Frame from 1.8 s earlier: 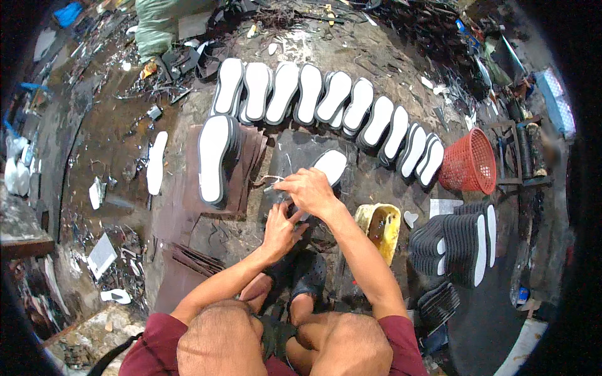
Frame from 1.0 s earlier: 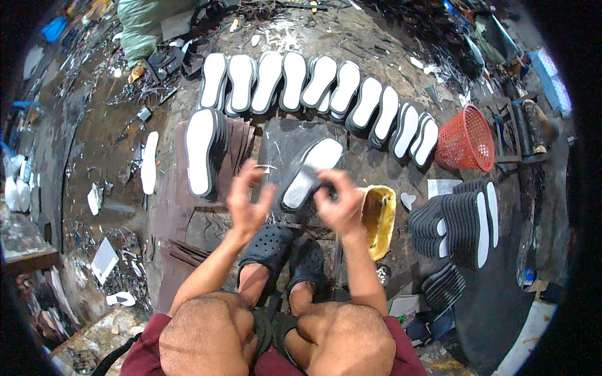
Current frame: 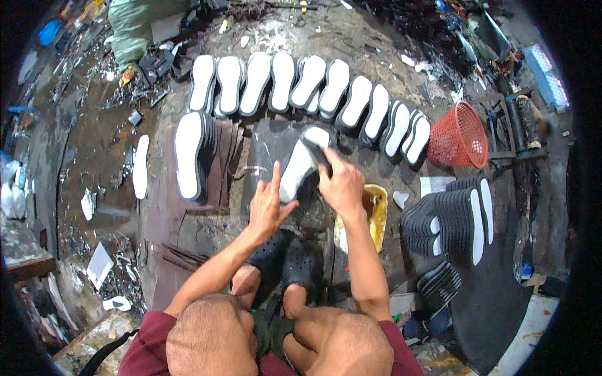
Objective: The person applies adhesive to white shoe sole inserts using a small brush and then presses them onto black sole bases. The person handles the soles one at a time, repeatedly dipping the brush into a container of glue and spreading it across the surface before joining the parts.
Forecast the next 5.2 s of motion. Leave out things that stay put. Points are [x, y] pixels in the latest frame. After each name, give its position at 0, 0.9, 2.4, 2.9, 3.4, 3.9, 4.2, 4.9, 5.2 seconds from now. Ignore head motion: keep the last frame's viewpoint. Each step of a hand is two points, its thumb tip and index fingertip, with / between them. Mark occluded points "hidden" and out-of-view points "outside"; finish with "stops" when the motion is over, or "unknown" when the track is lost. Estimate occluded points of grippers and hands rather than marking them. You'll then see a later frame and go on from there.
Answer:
dark flat glue scraper: [315, 152] [276, 198] [377, 178] [363, 155] [300, 145] [294, 153] [268, 203] [313, 138] [312, 151]
black sole with white insert: [302, 164] [300, 164] [201, 81] stops
left hand: [293, 206]/[273, 164] [248, 190]/[246, 176] [206, 106]/[185, 86] [215, 91]/[204, 81] [283, 216]/[278, 198] [290, 212]/[282, 192] [308, 165]/[308, 140] [287, 214]/[269, 176] [285, 215]/[268, 176]
right hand: [320, 167]/[317, 151] [293, 210]/[279, 198] [373, 188]/[383, 180] [360, 165]/[369, 153] [296, 150]/[291, 144] [304, 159]/[296, 148] [278, 197]/[278, 198] [328, 146]/[311, 140] [334, 160]/[320, 153]

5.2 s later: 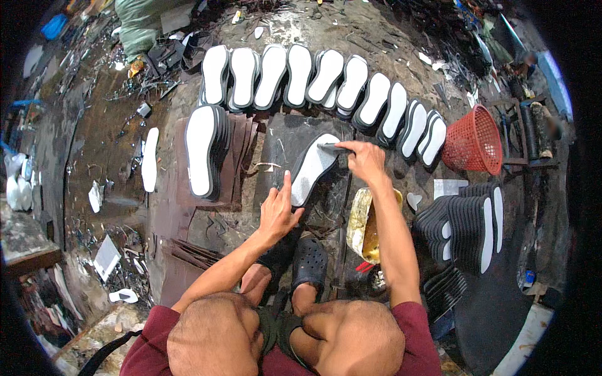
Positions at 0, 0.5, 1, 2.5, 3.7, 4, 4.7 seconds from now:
dark flat glue scraper: [330, 148] [324, 156] [293, 201] [395, 210] [441, 217] [345, 144] [312, 126]
black sole with white insert: [313, 169] [313, 164] [244, 69] stops
left hand: [300, 213]/[284, 172] [302, 205]/[282, 166] [263, 195]/[257, 175] [284, 156]/[280, 138] [304, 209]/[299, 182] [304, 208]/[301, 189] [306, 207]/[302, 189]
right hand: [352, 158]/[338, 150] [331, 167]/[332, 148] [310, 212]/[296, 200] [394, 218]/[404, 207] [440, 229]/[447, 217] [348, 148]/[357, 136] [325, 145]/[314, 134]

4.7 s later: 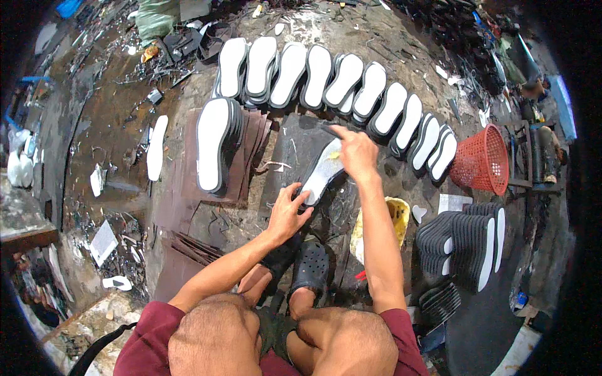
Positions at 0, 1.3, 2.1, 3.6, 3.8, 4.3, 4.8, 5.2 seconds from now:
dark flat glue scraper: [326, 130] [344, 160] [297, 184] [343, 133] [283, 185] [293, 187] [346, 149] [338, 157]
black sole with white insert: [325, 171] [328, 171] [294, 69] stops
left hand: [312, 211]/[310, 192] [306, 210]/[295, 168] [293, 202]/[275, 172] [304, 215]/[304, 196] [306, 215]/[306, 195] [287, 184]/[284, 171] [309, 212]/[297, 174] [305, 215]/[293, 175]
right hand: [339, 150]/[328, 138] [355, 173]/[345, 161] [322, 196]/[309, 183] [347, 149]/[346, 136] [304, 174]/[295, 168] [302, 197]/[295, 184] [359, 161]/[351, 147] [350, 156]/[337, 154]

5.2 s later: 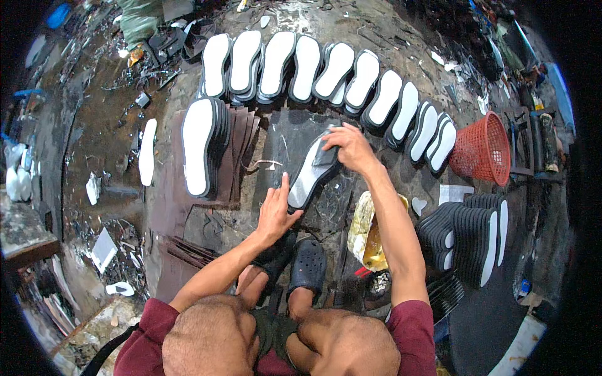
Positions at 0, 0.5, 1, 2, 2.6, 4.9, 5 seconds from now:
dark flat glue scraper: [326, 150] [323, 164] [292, 197] [382, 173] [303, 147] [406, 197] [410, 199]
black sole with white insert: [311, 170] [313, 170] [306, 64] stops
black sole with white insert: hidden hidden hidden [311, 177] [306, 177] [338, 83] [344, 77]
left hand: [297, 212]/[281, 173] [301, 210]/[284, 171] [264, 192]/[247, 168] [303, 134]/[292, 104] [295, 213]/[295, 197] [329, 127]/[300, 83] [333, 116]/[306, 73]
right hand: [340, 150]/[325, 147] [328, 179]/[328, 161] [309, 206]/[296, 193] [374, 181]/[385, 169] [319, 152]/[310, 143] [402, 206]/[407, 202] [403, 209]/[407, 205]

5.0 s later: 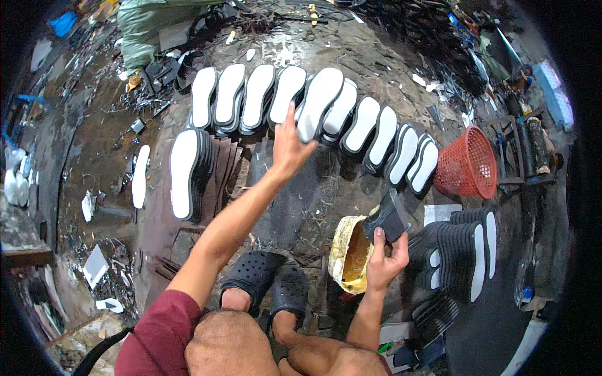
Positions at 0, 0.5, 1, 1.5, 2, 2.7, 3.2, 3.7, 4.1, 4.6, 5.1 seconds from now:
dark flat glue scraper: [387, 218] [388, 222] [382, 229] [364, 237] [370, 295] [328, 164] [286, 162] [296, 167] [278, 227] [269, 226] [361, 212]
stack of black soles with white inserts: [190, 175] [190, 175] [200, 167] [286, 203] [294, 192] [295, 192] [296, 202] [296, 196] stops
left hand: [312, 142]/[285, 101] [272, 141]/[260, 119] [207, 173]/[174, 158] [285, 221]/[274, 181] [300, 200]/[278, 175] [284, 235]/[278, 216] [287, 234]/[283, 218] [283, 234]/[278, 217] [292, 193]/[295, 171] [300, 188]/[303, 163] [280, 188]/[273, 166]
right hand: [379, 228]/[384, 225] [382, 232]/[386, 231] [378, 240]/[384, 234] [359, 247]/[367, 237] [383, 303]/[389, 291] [335, 164]/[344, 156] [290, 169]/[281, 164] [315, 178]/[302, 165] [292, 212]/[286, 209] [280, 239]/[273, 230] [358, 225]/[360, 213]

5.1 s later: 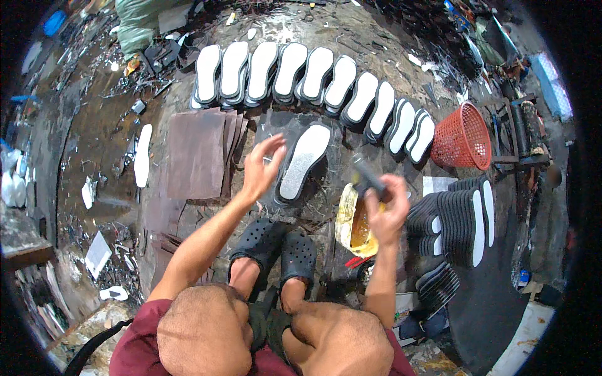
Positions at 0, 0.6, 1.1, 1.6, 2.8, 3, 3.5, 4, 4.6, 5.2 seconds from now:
dark flat glue scraper: [369, 177] [315, 141] [299, 175] [315, 126] [394, 171] [396, 178] [412, 186] [402, 171] [309, 124] [299, 146]
black sole with white insert: [304, 162] [302, 163] [307, 160] [303, 163] [300, 151] [288, 144] [342, 80] [347, 84] stops
black sole with white insert: hidden hidden hidden hidden [326, 155] [326, 155] [326, 155] [294, 154] [305, 161] [305, 166]
left hand: [289, 158]/[282, 138] [293, 206]/[279, 165] [292, 205]/[273, 162] [294, 204]/[274, 163] [290, 199]/[260, 164] [294, 193]/[266, 158] [338, 111]/[322, 78] [284, 191]/[263, 164] [301, 205]/[298, 181] [299, 201]/[292, 176]
right hand: [366, 190]/[368, 177] [330, 140]/[316, 142] [316, 179]/[305, 167] [314, 137]/[311, 124] [396, 174]/[401, 165] [399, 184]/[406, 175] [414, 193]/[422, 184] [401, 176]/[407, 168] [313, 135]/[309, 125] [314, 153]/[305, 144]

